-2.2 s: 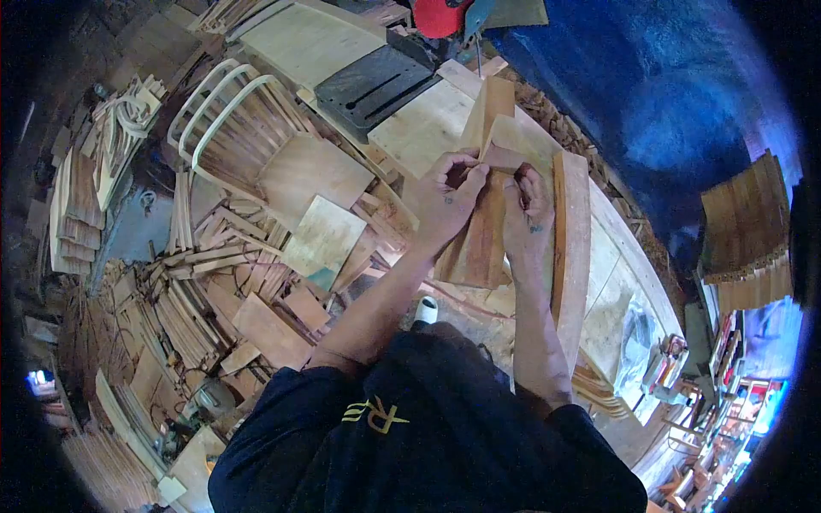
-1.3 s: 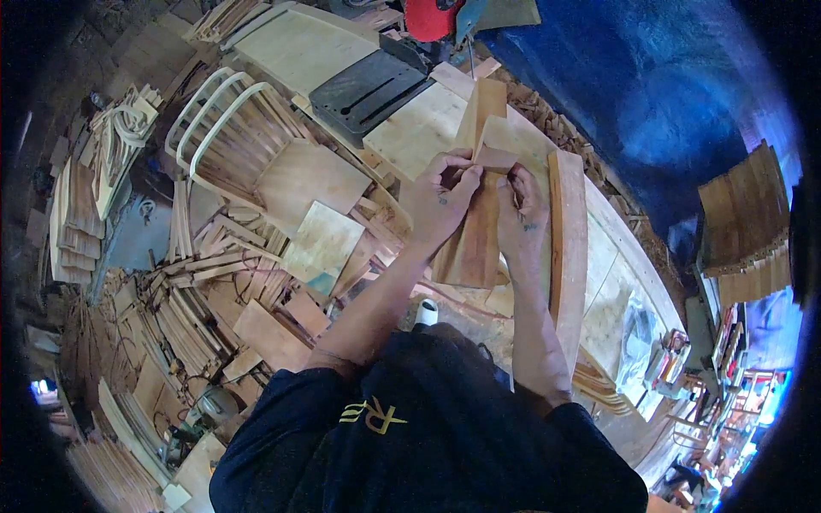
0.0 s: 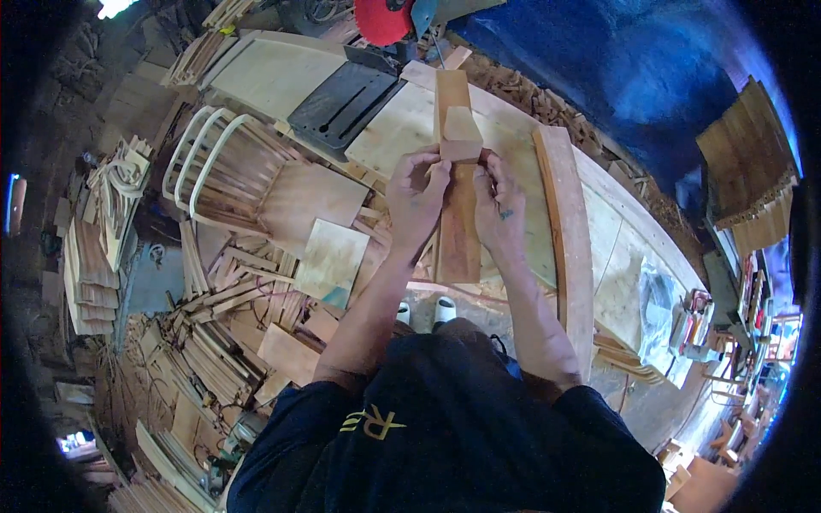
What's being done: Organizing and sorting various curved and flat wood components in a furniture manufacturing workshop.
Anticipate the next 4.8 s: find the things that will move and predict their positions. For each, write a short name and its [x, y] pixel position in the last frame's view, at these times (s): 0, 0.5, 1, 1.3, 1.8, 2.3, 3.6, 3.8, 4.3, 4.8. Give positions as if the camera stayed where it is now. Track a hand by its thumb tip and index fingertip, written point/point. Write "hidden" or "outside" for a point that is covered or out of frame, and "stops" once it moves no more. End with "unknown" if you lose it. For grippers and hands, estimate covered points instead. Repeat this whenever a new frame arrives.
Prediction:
small pale wood block: [460, 133] [461, 132] [466, 133] [466, 134] [465, 134] [458, 136] [459, 130] [466, 130] [482, 129] [563, 208]
wide thick wooden board: [458, 190] [457, 190] [460, 195] [461, 196] [460, 193] [457, 191] [458, 200] [462, 197] [471, 193] [491, 207]
left hand: [443, 165]/[439, 158] [444, 165]/[440, 156] [446, 173]/[437, 154] [451, 176]/[442, 155] [448, 177]/[443, 158] [439, 171]/[430, 149] [447, 176]/[433, 149] [447, 181]/[444, 164] [436, 242]/[452, 244] [441, 237]/[441, 247]
right hand: [481, 171]/[481, 153] [481, 170]/[481, 154] [484, 169]/[483, 155] [489, 171]/[488, 153] [485, 170]/[487, 157] [485, 172]/[484, 151] [440, 148]/[456, 113] [453, 143]/[463, 113] [469, 139]/[477, 107] [567, 206]/[569, 192]

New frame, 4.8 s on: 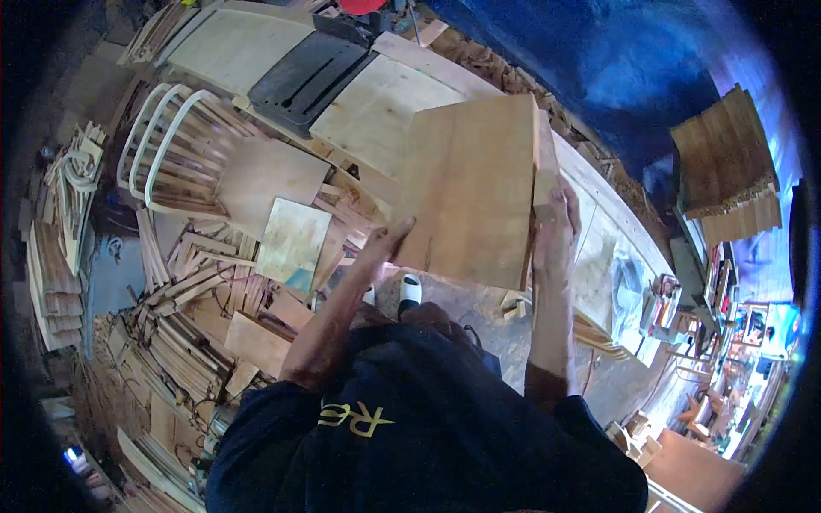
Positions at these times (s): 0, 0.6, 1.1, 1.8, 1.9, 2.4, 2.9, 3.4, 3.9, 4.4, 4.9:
small pale wood block: [546, 195] [507, 217] [491, 219] [463, 199] [446, 198] [367, 303] [392, 317] [384, 302] [305, 337] [312, 314] [362, 301]
wide thick wooden board: [470, 190] [434, 193] [428, 191] [442, 175] stops
tan curved wooden board: [259, 344] [259, 344] [259, 344] [259, 344] [259, 344] [259, 344] [259, 344] [233, 372] [244, 360] [229, 352] [226, 326]
left hand: [413, 220]/[412, 228] [355, 194]/[357, 205] [352, 198]/[357, 208] [402, 222]/[412, 217] [404, 224]/[413, 220] [313, 338]/[324, 334] [319, 367]/[326, 361] [293, 386]/[296, 401] [311, 357]/[311, 371] [296, 344]/[291, 345] [328, 342]/[298, 325]
right hand: [552, 194]/[553, 178] [520, 214]/[515, 204] [495, 227]/[501, 211] [476, 204]/[469, 183] [456, 203]/[446, 185] [374, 311]/[370, 284] [394, 320]/[394, 308] [387, 302]/[389, 296] [301, 332]/[307, 332] [310, 308]/[313, 313] [358, 290]/[353, 295]

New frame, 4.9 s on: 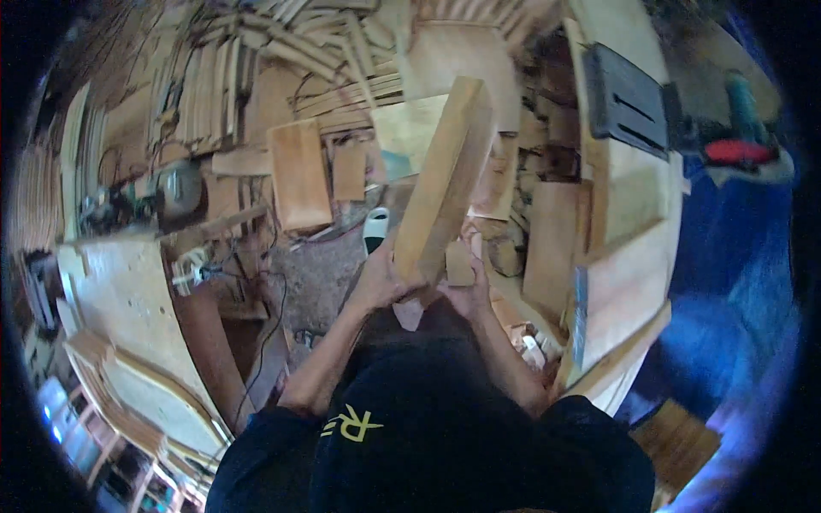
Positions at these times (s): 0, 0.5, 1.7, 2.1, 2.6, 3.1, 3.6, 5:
small pale wood block: [459, 264] [519, 305] [687, 335] [686, 325] [683, 318] [682, 313] [684, 312] [607, 339]
tan curved wooden board: [443, 182] [532, 217] [683, 345] [684, 337] [662, 336] [661, 334] [661, 333] [627, 279]
left hand: [426, 278]/[411, 226] [444, 263]/[441, 202] [606, 364]/[638, 314] [631, 348]/[649, 308] [671, 313]/[675, 303] [671, 304]/[670, 294] [666, 303]/[667, 293] [632, 284]/[640, 227]
right hand: [474, 258]/[455, 248] [539, 302]/[517, 282] [679, 343]/[683, 341] [680, 316]/[687, 329] [662, 332]/[667, 330] [657, 332]/[666, 328] [657, 335]/[666, 328] [616, 357]/[612, 328]

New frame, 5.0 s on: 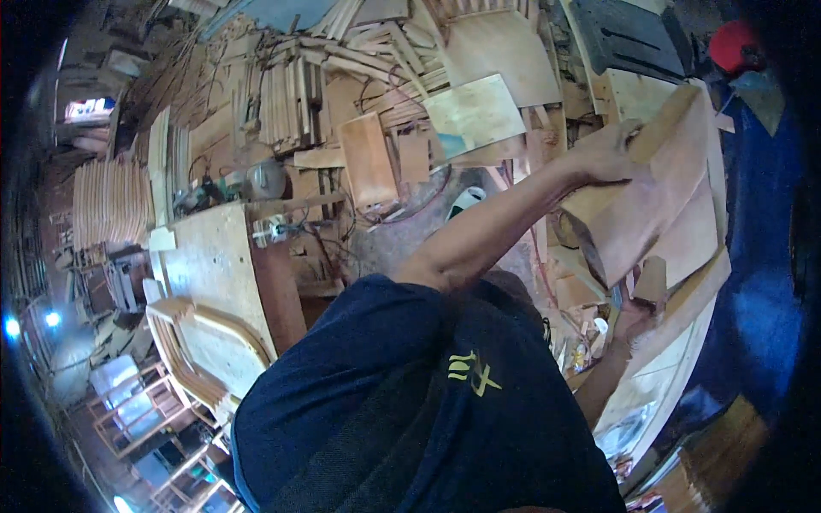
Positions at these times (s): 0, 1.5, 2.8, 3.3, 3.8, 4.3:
small pale wood block: [652, 282] [511, 264] [523, 150] [507, 135] [418, 175] [412, 178]
tan curved wooden board: [638, 186] [415, 191] [452, 122] stops
left hand: [645, 190]/[644, 136] [402, 209]/[397, 197] [462, 140]/[444, 130] [383, 150]/[373, 148] [371, 186]/[370, 191] [386, 182]/[369, 177]
right hand: [662, 301]/[658, 272] [520, 254]/[511, 256] [530, 143]/[527, 141] [505, 125]/[507, 123] [418, 168]/[414, 169] [408, 170]/[406, 172]

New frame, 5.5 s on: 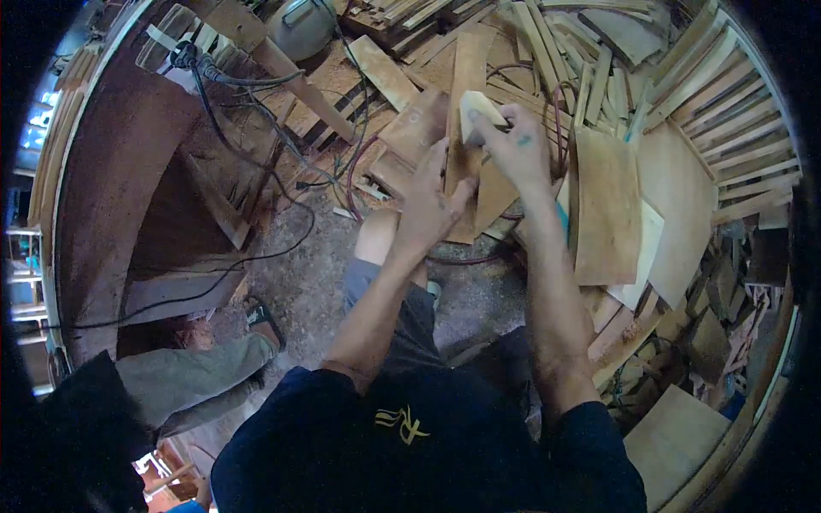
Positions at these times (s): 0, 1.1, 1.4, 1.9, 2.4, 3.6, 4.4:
small pale wood block: [480, 118] [463, 121] stops
orange-brown wooden board: [466, 139] [458, 154] stops
left hand: [471, 184]/[446, 140] [446, 151]/[438, 140] [455, 163]/[444, 146] stops
right hand: [470, 118]/[487, 119] [480, 157]/[484, 148] [479, 162]/[484, 149] [482, 162]/[486, 149] [483, 166]/[488, 148] stops

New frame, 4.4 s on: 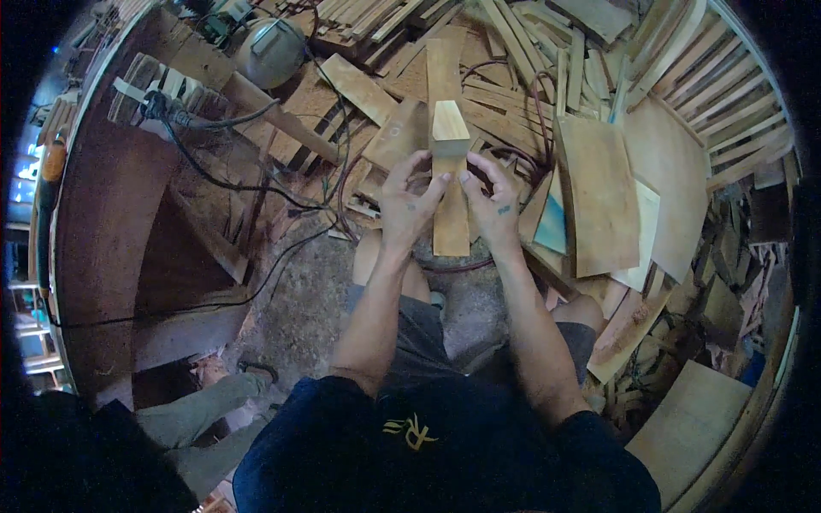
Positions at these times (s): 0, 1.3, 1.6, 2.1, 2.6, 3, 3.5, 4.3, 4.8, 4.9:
small pale wood block: [449, 130] [453, 129] [450, 129] [452, 131] [454, 130] [453, 130] [450, 130] [452, 126] [461, 128] [466, 129]
orange-brown wooden board: [449, 167] [450, 164] [448, 165] [449, 165] [450, 166] [451, 166] [447, 164] [443, 152] stops
left hand: [444, 178]/[430, 157] [445, 177]/[430, 157] [446, 176]/[429, 156] [445, 176]/[428, 157] [444, 171]/[431, 157] [435, 158]/[431, 153] [437, 161]/[429, 151] [435, 159]/[431, 152] [437, 161]/[434, 151] [441, 164]/[436, 151]
right hand: [466, 176]/[470, 157] [468, 177]/[471, 161] [468, 174]/[472, 154] [467, 177]/[473, 157] [468, 177]/[473, 160] [468, 176]/[473, 157] [452, 166]/[483, 131] [431, 147]/[465, 114] [443, 152]/[473, 118] [458, 148]/[487, 117]

